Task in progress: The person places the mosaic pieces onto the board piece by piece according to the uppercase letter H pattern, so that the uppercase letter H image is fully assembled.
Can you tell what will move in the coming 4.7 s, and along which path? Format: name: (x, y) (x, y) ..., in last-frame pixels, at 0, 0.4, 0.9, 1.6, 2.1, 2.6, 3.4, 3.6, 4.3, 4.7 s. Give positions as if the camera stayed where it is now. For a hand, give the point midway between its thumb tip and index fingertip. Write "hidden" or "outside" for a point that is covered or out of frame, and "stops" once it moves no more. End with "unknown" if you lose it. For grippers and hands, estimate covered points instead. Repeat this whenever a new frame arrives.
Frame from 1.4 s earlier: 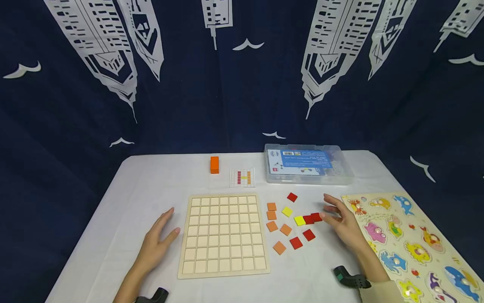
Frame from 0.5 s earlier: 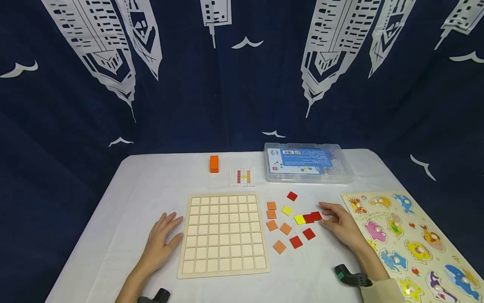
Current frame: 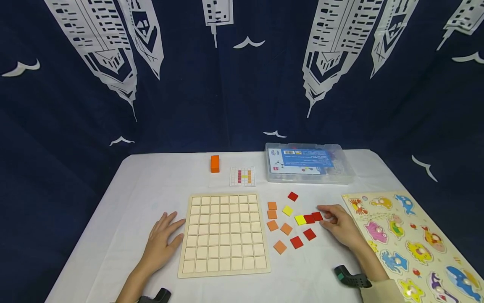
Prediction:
red square mosaic tile: (317, 216) (317, 216) (319, 214) (294, 201) (251, 195) (222, 201) (214, 209) stops
right hand: (324, 214) (324, 215) (325, 214) (301, 202) (258, 195) (229, 203) (221, 209) (221, 209) (263, 197) (293, 188)

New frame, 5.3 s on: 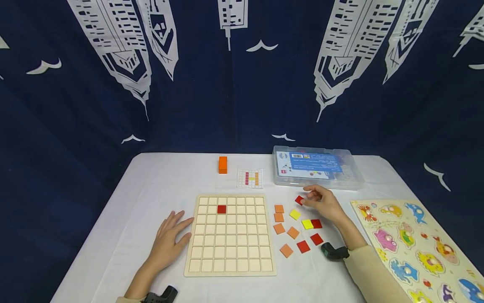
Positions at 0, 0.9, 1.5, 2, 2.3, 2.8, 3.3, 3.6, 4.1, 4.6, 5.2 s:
red square mosaic tile: (299, 199) (300, 200) (300, 200) (302, 197) (294, 197) (271, 198) (237, 202) (225, 208) (222, 215) (220, 217) (221, 218)
right hand: (308, 196) (306, 201) (307, 202) (308, 200) (302, 198) (278, 199) (246, 204) (234, 210) (229, 216) stops

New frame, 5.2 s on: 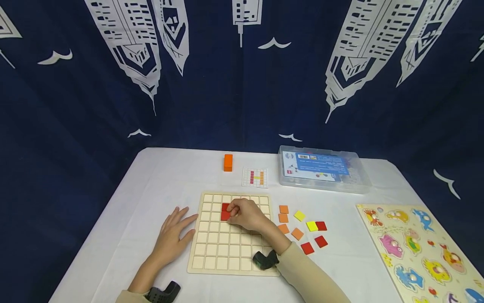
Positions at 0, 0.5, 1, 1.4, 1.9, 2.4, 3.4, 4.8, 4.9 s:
red square mosaic tile: (321, 242) (321, 242) (321, 242) (321, 242) (321, 242) (321, 242) (321, 241) (287, 213) (280, 212)
right hand: (233, 217) (240, 215) (290, 220) (326, 228) (331, 233) (329, 237) (328, 240) (295, 216) (287, 215)

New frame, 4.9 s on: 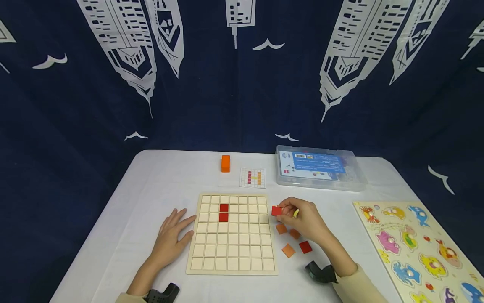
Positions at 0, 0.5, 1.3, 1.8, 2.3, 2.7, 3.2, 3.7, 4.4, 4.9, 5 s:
red square mosaic tile: (277, 211) (239, 213) (225, 222) (223, 227) stops
right hand: (284, 214) (248, 214) (231, 225) (230, 228) (229, 228) (249, 218) (306, 215) (326, 216) (325, 221) stops

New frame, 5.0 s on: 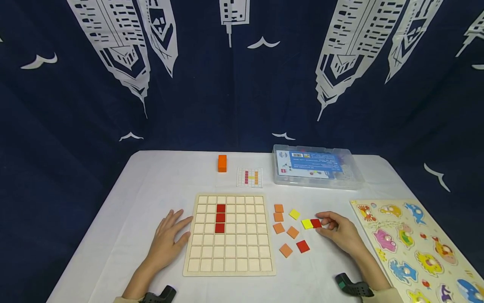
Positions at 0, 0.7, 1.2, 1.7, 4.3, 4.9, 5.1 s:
red square mosaic tile: (316, 223) (317, 223) (321, 220) (306, 215) (219, 239) stops
right hand: (322, 223) (323, 224) (326, 221) (312, 217) (226, 239) (263, 228) (283, 227)

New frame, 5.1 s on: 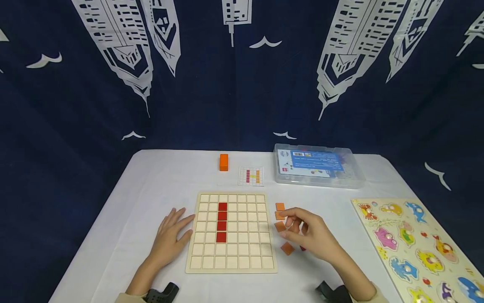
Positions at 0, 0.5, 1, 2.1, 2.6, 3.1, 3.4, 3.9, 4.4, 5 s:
red square mosaic tile: (302, 248) (302, 248) (302, 248) (304, 243) (305, 241) (299, 230) (287, 225) (257, 222) (233, 230) (223, 242)
right hand: (285, 225) (313, 231) (312, 236) (309, 244) (311, 242) (305, 234) (294, 228) (263, 226) (240, 233) (230, 246)

